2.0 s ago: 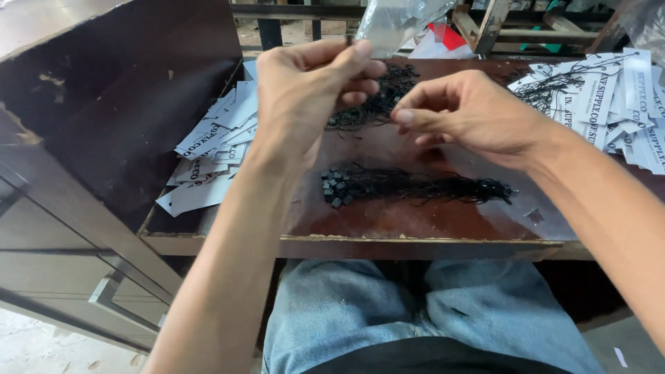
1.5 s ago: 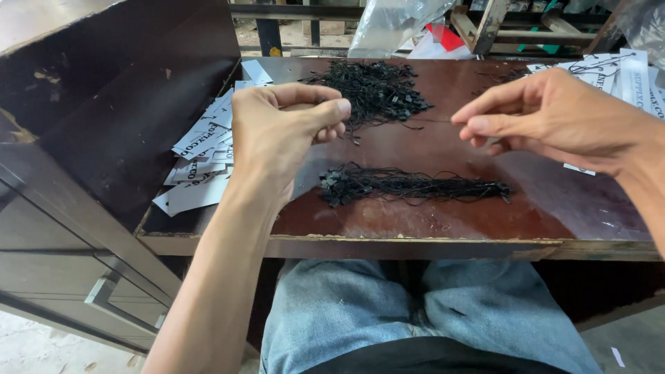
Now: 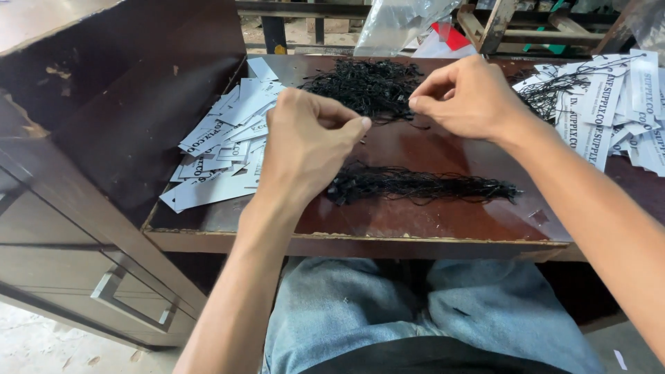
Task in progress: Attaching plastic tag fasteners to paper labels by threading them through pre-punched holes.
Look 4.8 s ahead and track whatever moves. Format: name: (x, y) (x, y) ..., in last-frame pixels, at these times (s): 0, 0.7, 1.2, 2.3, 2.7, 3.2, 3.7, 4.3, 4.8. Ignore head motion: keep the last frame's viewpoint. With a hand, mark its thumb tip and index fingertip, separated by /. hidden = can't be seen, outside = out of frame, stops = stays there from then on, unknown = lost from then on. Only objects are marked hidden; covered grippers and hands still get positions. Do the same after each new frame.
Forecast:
black string tag fastener: (405, 106) (386, 109) (378, 141) (383, 123) (404, 115) (425, 142) (428, 170) hidden hidden
left hand: (365, 120)/(369, 135) (386, 109)/(389, 111) (369, 127)/(373, 128) (353, 127)/(366, 129) (351, 119)/(345, 121) (358, 140)/(354, 128) (369, 160)/(357, 147) (372, 132)/(369, 133) (408, 110)/(412, 122)
right hand: (413, 102)/(413, 109) (393, 119)/(387, 112) (386, 152)/(385, 149) (407, 134)/(406, 130) (455, 125)/(451, 119) (503, 154)/(494, 148) (501, 166)/(494, 163) (411, 118)/(411, 114) (416, 117)/(414, 118)

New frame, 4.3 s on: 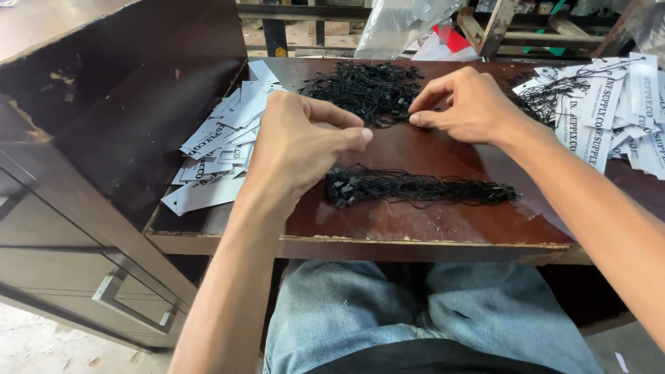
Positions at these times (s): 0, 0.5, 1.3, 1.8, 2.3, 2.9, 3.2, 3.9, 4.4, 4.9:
black string tag fastener: (407, 116) (412, 117) (405, 117) (391, 111) (404, 121) (433, 179) (426, 180) hidden hidden hidden
left hand: (372, 136)/(369, 137) (408, 114)/(411, 126) (404, 110)/(407, 127) (372, 110)/(373, 127) (354, 123)/(353, 139) (360, 165)/(363, 169) (359, 165)/(359, 167) (353, 156)/(356, 165) (389, 107)/(395, 126) (412, 126)/(398, 121)
right hand: (411, 121)/(411, 118) (415, 120)/(413, 121) (394, 127)/(386, 111) (413, 115)/(413, 113) (453, 127)/(453, 125) (506, 187)/(498, 182) (490, 176)/(488, 180) (407, 122)/(406, 121) (408, 117)/(413, 108) (404, 115)/(392, 104)

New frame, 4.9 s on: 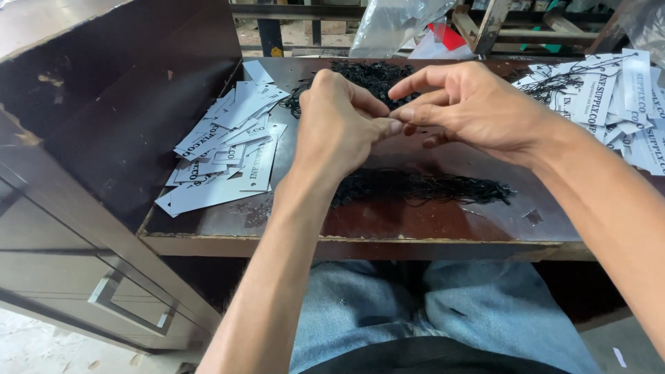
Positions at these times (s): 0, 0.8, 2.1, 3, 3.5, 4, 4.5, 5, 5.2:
black string tag fastener: (400, 122) (384, 105) (385, 108) (423, 131) (427, 165) hidden hidden hidden hidden
left hand: (406, 124)/(391, 120) (390, 85)/(387, 99) (362, 116)/(371, 133) (356, 119)/(359, 128) (355, 147)/(357, 168) (365, 139)/(366, 145) (367, 101)/(358, 143) (368, 102)/(382, 99) (371, 101)/(388, 100)
right hand: (397, 114)/(385, 103) (367, 121)/(358, 119) (402, 92)/(414, 96) (491, 145)/(489, 144) (509, 180)/(493, 171) (474, 124)/(464, 117) (406, 96)/(403, 107) (410, 110)/(410, 109) (410, 111)/(408, 101)

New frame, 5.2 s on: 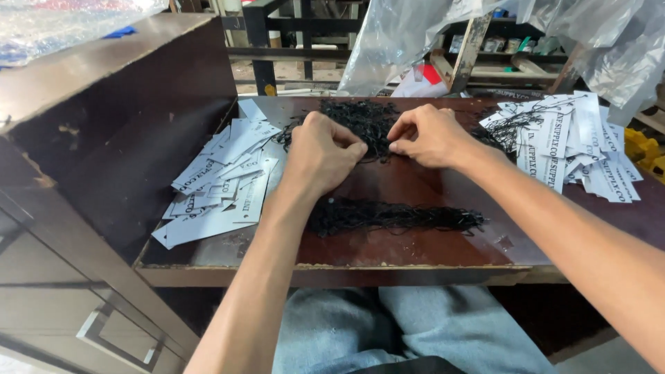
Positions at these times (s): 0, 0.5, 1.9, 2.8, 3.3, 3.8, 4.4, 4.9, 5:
black string tag fastener: (378, 149) (392, 129) (366, 127) (367, 145) (379, 151) (398, 175) hidden hidden hidden
left hand: (351, 143)/(366, 141) (384, 113)/(385, 130) (335, 135)/(341, 125) (373, 143)/(378, 137) (337, 146)/(336, 148) (328, 179)/(332, 181) (340, 191)/(337, 195) (364, 162)/(373, 152) (376, 157)/(388, 152)
right hand: (389, 149)/(386, 140) (394, 120)/(402, 106) (397, 128)/(395, 129) (356, 161)/(347, 144) (428, 159)/(419, 156) (468, 176)/(467, 188) (430, 162)/(423, 159) (422, 152)/(421, 149) (420, 143)/(420, 141)

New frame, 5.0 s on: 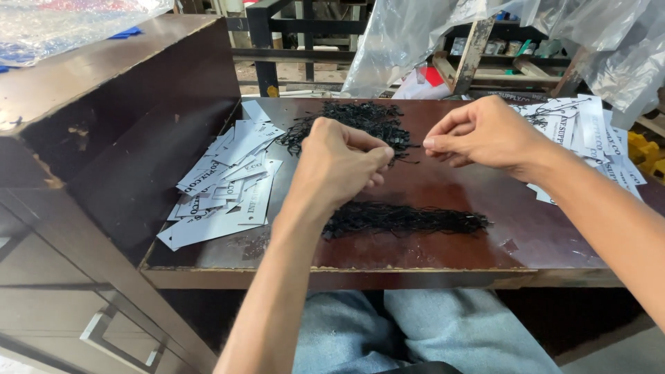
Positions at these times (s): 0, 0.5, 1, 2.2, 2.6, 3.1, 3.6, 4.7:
black string tag fastener: (408, 148) (408, 152) (395, 149) (410, 173) (412, 203) hidden hidden hidden
left hand: (384, 159)/(395, 154) (410, 151)/(409, 152) (391, 147)/(394, 144) (346, 173)/(349, 187) (342, 193)/(345, 196) (344, 185)/(343, 194) (323, 175)/(340, 180) (365, 152)/(367, 143)
right hand: (426, 145)/(426, 142) (407, 164)/(406, 137) (386, 159)/(374, 156) (472, 182)/(474, 187) (484, 220)/(482, 223) (428, 170)/(422, 166) (389, 167)/(387, 165) (384, 166)/(377, 134)

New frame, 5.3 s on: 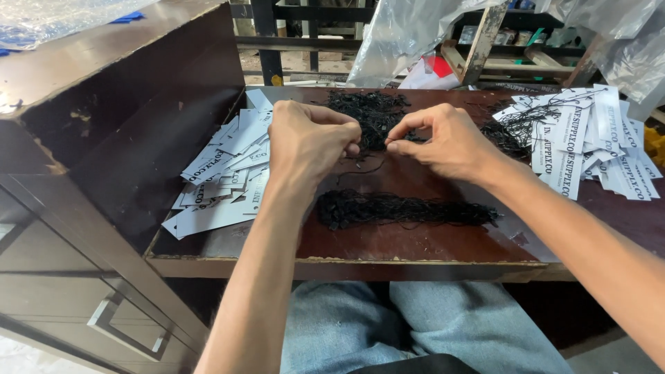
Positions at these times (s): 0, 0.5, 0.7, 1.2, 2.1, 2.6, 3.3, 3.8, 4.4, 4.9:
black string tag fastener: (373, 140) (376, 126) (384, 127) (414, 199) hidden hidden hidden hidden hidden hidden
black string tag fastener: (366, 170) (366, 170) (366, 170) (366, 170) (371, 167) (397, 160) (407, 147) (391, 136) (410, 154) (428, 162)
left hand: (349, 136)/(357, 125) (328, 132)/(334, 121) (323, 139)/(329, 134) (330, 192)/(345, 194) (345, 155)/(360, 156) (370, 173)/(386, 166) (397, 150)/(401, 144) (393, 88)/(401, 102) (421, 144)/(429, 141) (404, 152)/(407, 121)
right hand: (392, 151)/(387, 147) (421, 132)/(417, 128) (443, 132)/(441, 125) (492, 203)/(482, 198) (388, 157)/(395, 167) (397, 156)/(397, 152) (400, 129)/(410, 142) (401, 155)/(395, 135) (404, 105)/(394, 121) (391, 123)/(383, 126)

